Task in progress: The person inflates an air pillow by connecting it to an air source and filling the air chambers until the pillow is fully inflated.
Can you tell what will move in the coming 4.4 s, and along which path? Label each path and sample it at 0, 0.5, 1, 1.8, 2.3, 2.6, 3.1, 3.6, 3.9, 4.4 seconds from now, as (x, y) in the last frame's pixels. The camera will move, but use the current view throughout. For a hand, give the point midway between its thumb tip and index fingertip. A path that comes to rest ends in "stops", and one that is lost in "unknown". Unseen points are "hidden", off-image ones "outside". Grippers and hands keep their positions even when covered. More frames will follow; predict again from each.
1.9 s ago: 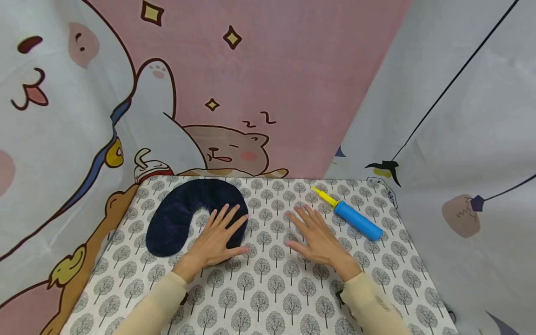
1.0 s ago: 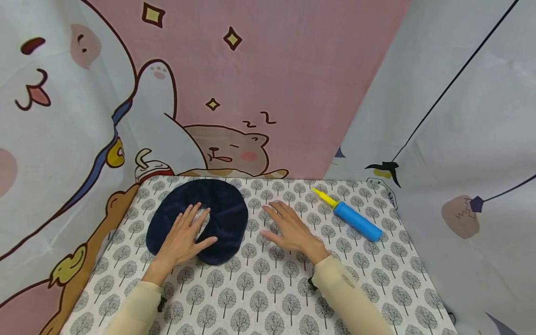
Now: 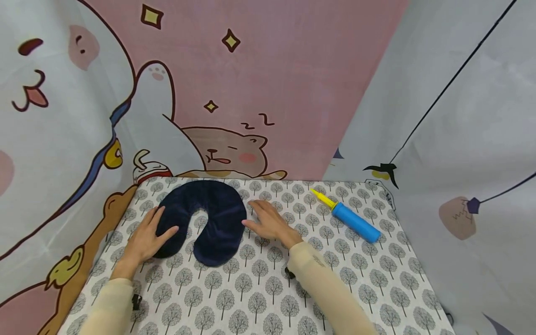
navy U-shaped air pillow: (203, 199) (203, 199) (203, 199) (203, 199) (204, 199) (211, 201) (235, 207) (247, 211) stops
left hand: (175, 217) (167, 220) (161, 222) (161, 225) (163, 226) (168, 225) (193, 220) (208, 202) (212, 203) (219, 226)
right hand: (251, 211) (250, 211) (248, 212) (248, 213) (248, 212) (255, 214) (278, 228) (282, 254) (285, 259) (294, 237)

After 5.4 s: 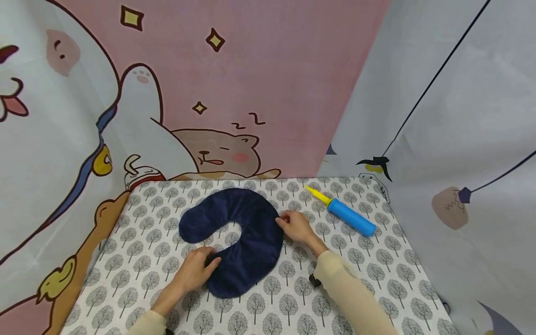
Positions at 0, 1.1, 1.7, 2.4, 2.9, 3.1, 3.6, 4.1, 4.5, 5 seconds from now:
navy U-shaped air pillow: (242, 214) (242, 221) (243, 223) (243, 224) (243, 224) (243, 224) (243, 224) (243, 224) (246, 228) (247, 230)
left hand: (224, 257) (206, 248) (252, 254) (267, 264) (263, 266) (262, 266) (262, 265) (262, 267) (259, 276) (262, 278)
right hand: (283, 220) (280, 244) (283, 254) (279, 262) (275, 265) (274, 267) (275, 263) (279, 257) (288, 242) (289, 239)

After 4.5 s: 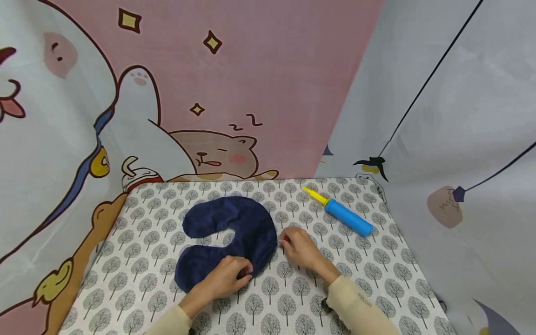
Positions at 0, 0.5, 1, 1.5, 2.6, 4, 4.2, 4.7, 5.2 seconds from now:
navy U-shaped air pillow: (244, 229) (245, 231) (245, 231) (245, 231) (247, 235) (248, 242) stops
left hand: (257, 277) (260, 278) (275, 251) (276, 249) (274, 257) (283, 231) (280, 230) (277, 233) (275, 237)
right hand: (286, 242) (287, 239) (287, 239) (286, 239) (288, 226) (285, 221) (285, 221) (284, 218) (283, 211)

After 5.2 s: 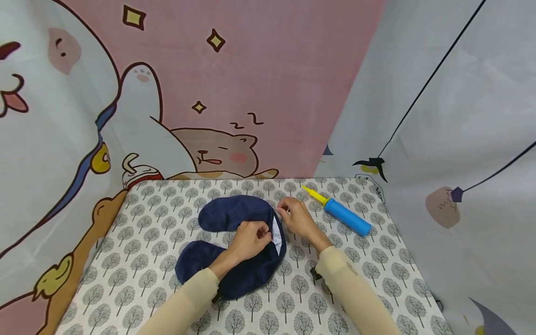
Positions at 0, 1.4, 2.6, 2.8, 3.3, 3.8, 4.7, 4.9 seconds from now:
left hand: (275, 236) (265, 224) (261, 227) (266, 233) (265, 242) stops
right hand: (283, 210) (283, 230) (278, 244) (279, 243) (275, 240) stops

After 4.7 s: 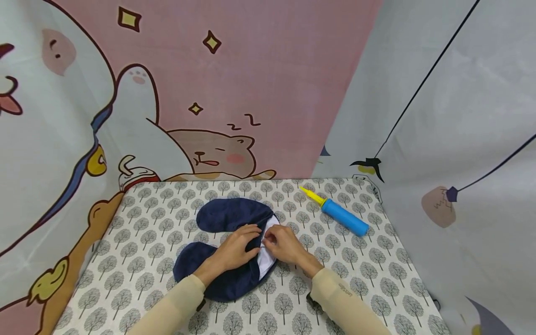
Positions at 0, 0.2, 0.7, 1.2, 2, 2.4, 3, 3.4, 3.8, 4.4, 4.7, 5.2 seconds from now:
right hand: (270, 241) (270, 241) (271, 236) (271, 236) (270, 235) (270, 235) (272, 232) (274, 230) (273, 228) (274, 227) (283, 227) (308, 224)

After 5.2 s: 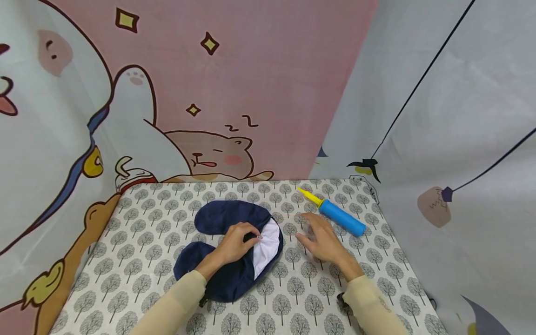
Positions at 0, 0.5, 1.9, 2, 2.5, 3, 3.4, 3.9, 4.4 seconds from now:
blue hand pump with yellow nozzle: (337, 214) (337, 214) (335, 214) (335, 214) (336, 215) (333, 220) (327, 232) (319, 237) (317, 236)
right hand: (305, 224) (337, 215) (346, 214) (346, 215) (346, 216) (343, 222) (337, 234) (330, 238) (328, 238)

